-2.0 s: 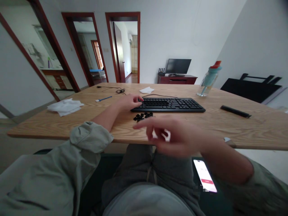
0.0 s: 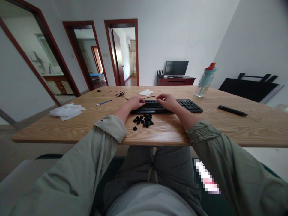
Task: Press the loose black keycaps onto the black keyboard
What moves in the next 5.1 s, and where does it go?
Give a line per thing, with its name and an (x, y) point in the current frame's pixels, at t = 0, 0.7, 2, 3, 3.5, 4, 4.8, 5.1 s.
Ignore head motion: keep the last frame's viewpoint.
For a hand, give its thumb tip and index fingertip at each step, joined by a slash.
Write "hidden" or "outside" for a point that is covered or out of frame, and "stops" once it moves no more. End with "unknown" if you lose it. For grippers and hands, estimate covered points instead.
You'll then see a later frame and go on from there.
left hand: (145, 104)/(145, 104) (143, 104)/(144, 104) (143, 104)/(144, 103) (139, 105)/(144, 104) (138, 107)/(144, 105) unknown

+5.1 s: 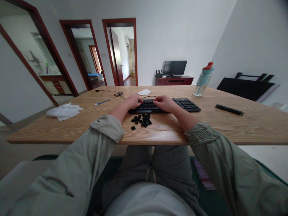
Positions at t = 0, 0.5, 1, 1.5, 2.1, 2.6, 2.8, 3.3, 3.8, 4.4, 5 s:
left hand: (140, 103)/(143, 103) (141, 104)/(143, 101) (139, 105)/(143, 103) (138, 105)/(142, 103) (136, 105)/(143, 103) (135, 105)/(142, 103) (135, 105)/(143, 103) (135, 106)/(142, 104) (135, 106)/(142, 104) (141, 104)/(142, 103) (143, 105)/(144, 105)

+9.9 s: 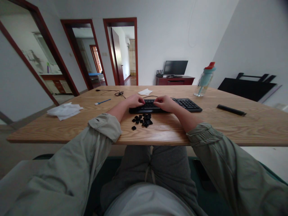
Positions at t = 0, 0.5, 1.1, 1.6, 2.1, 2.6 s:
left hand: (143, 105)/(145, 105) (144, 104)/(145, 104) (143, 104)/(144, 104) (144, 105)/(145, 97) (144, 105)/(147, 99) (138, 107)/(143, 106)

